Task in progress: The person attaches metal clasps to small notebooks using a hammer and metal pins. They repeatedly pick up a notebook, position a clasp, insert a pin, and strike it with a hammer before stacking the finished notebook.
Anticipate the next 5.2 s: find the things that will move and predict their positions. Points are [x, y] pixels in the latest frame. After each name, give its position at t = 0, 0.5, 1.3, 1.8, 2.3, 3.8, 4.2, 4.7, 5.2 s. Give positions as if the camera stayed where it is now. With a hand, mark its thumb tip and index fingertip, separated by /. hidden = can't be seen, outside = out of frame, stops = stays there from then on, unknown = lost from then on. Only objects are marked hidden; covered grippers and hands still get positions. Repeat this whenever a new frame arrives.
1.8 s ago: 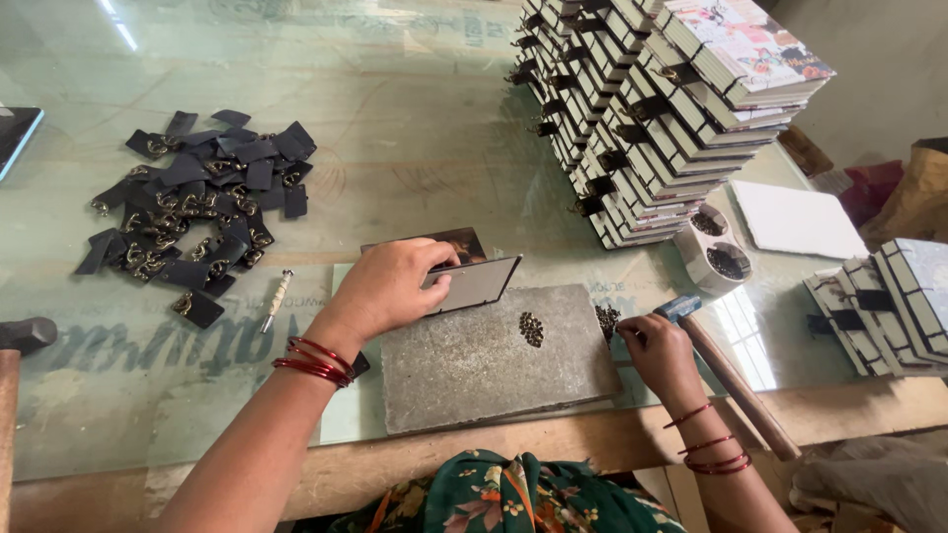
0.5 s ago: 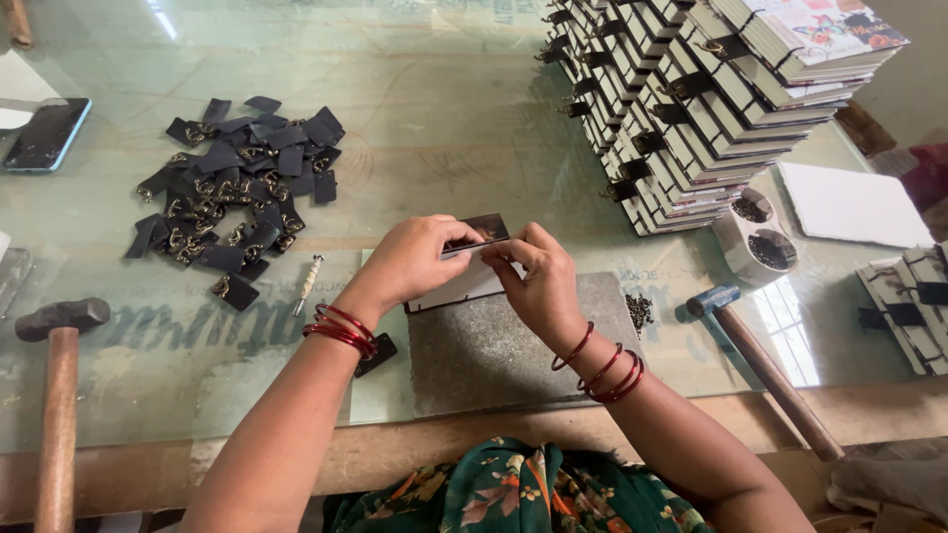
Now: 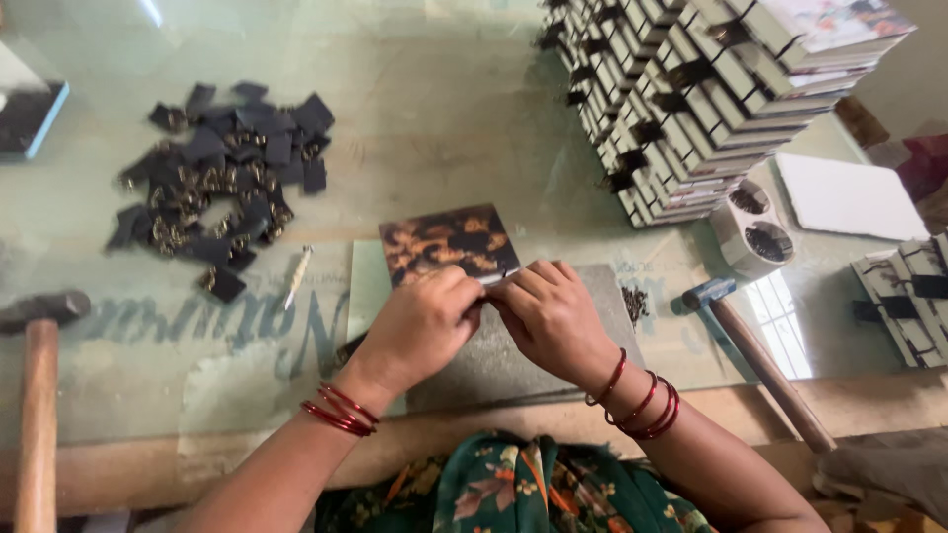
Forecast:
left hand: [473, 312]/[472, 297] [480, 377]/[469, 336] [479, 374]/[481, 327] stops
right hand: [500, 304]/[497, 293] [502, 367]/[493, 328] [644, 237]/[661, 220] [659, 224]/[681, 198] [662, 231]/[680, 205] [690, 193]/[725, 160] [705, 179]/[726, 175] [740, 136]/[801, 93] [753, 130]/[816, 84]

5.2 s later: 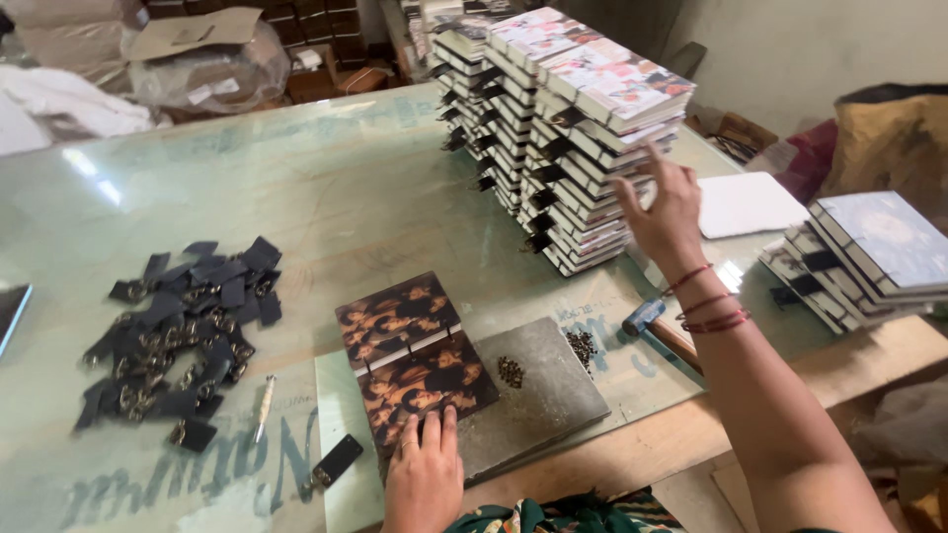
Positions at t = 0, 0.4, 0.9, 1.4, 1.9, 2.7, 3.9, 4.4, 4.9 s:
black leather tab with metal clasp: [336, 460] [336, 460] [338, 438] [476, 434] [453, 437] stops
left hand: [455, 454]/[449, 405] [456, 450]/[447, 405] [457, 452]/[456, 413] [431, 455]/[424, 428] [438, 459]/[432, 419] [453, 461]/[447, 409] [444, 474]/[447, 435] stops
right hand: [618, 179]/[650, 135] [446, 352]/[436, 346] [347, 442]/[338, 441] [481, 418]/[469, 412] [455, 418]/[454, 404] [532, 376]/[529, 370] [447, 419]/[444, 411] [488, 358]/[487, 352] [513, 357]/[514, 354]

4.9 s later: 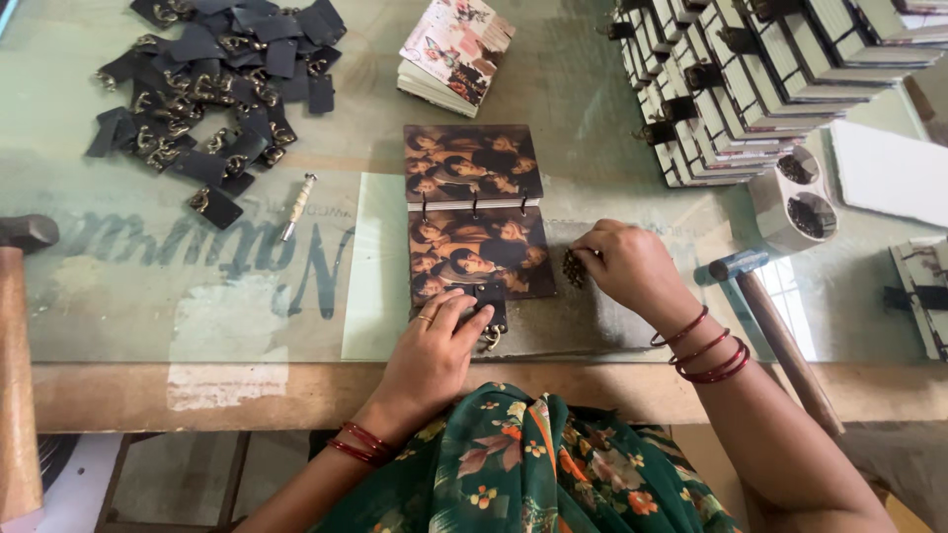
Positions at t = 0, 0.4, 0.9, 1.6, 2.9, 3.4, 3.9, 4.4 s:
blue-headed hammer with wooden handle: [776, 335] [776, 335] [776, 335] [776, 335] [776, 335] [776, 335] [776, 335] [765, 307]
right hand: [581, 253]/[581, 249] [591, 246]/[596, 240] [510, 285]/[505, 279] [496, 289]/[501, 274] unknown

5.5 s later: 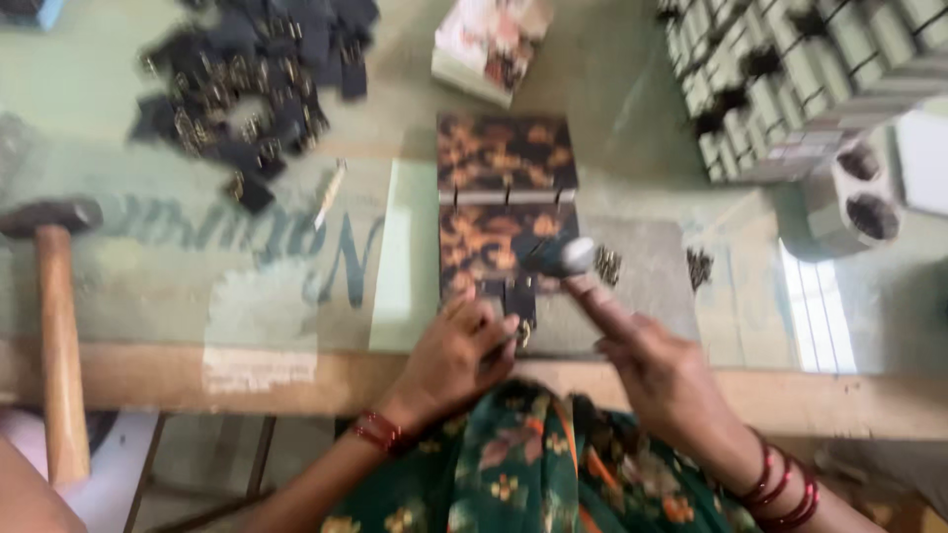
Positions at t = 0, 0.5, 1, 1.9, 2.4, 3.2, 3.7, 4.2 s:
dark notebook with portrait-print cover: [508, 200] [507, 203] [507, 203] [505, 188] [514, 304] outside outside outside
blue-headed hammer with wooden handle: [607, 311] [590, 323] [722, 304] [808, 285] stops
left hand: [512, 354]/[515, 325] [509, 347]/[510, 327] [509, 335]/[510, 304] [497, 299]/[492, 268] [448, 317]/[472, 277] [534, 284]/[525, 239] [526, 284]/[527, 264] [534, 299]/[528, 267]
right hand: [604, 345]/[586, 294] [588, 356]/[573, 297] [712, 331]/[739, 290] [547, 200]/[565, 184] [589, 385]/[587, 344] outside outside outside

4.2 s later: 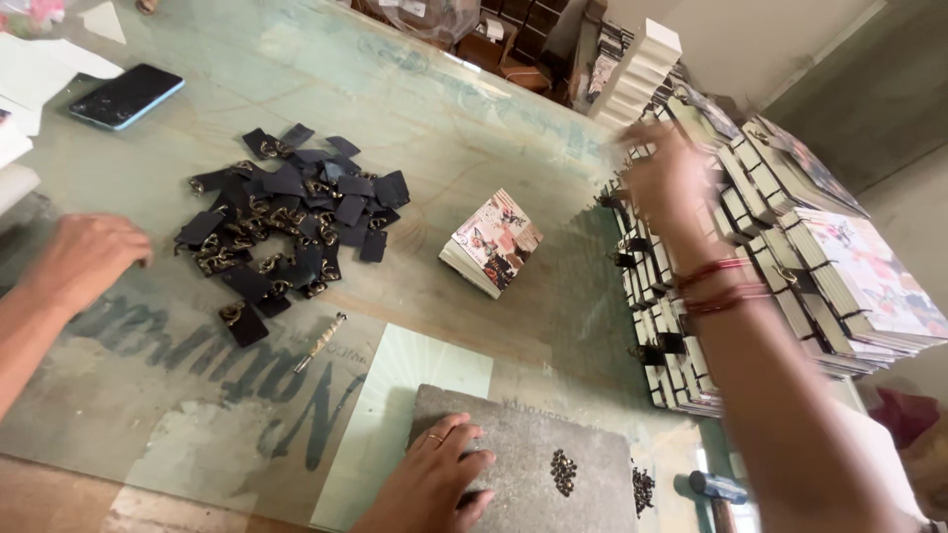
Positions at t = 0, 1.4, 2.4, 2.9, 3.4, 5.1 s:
pink butterfly collage notebook: [490, 243] [498, 311] [470, 374] [468, 375] [461, 376] [480, 394]
black leather tab with metal clasp: hidden [452, 333] hidden hidden hidden [384, 440]
left hand: [483, 499]/[483, 461] [446, 303]/[461, 299] [399, 435]/[404, 401] [398, 437]/[407, 405] [384, 447]/[387, 412] unknown
right hand: [626, 163]/[636, 149] [554, 377]/[535, 350] unknown

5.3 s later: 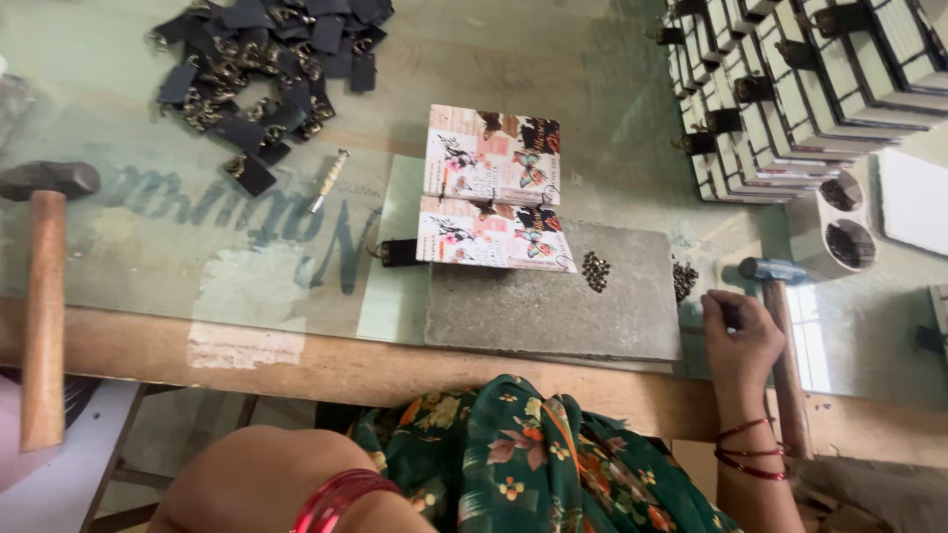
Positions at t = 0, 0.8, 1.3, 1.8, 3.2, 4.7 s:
pink butterfly collage notebook: [495, 192] [511, 168] [515, 155] [510, 154] [522, 159] [504, 151]
left hand: outside [495, 231]/[507, 212] [512, 172]/[518, 154] [513, 164]/[519, 155] [522, 176]/[528, 160] [538, 152]/[552, 139]
right hand: [707, 301]/[714, 296] [572, 289]/[573, 278] [536, 186]/[541, 175] [527, 175]/[532, 165] [699, 283]/[699, 282] [546, 160]/[560, 148]

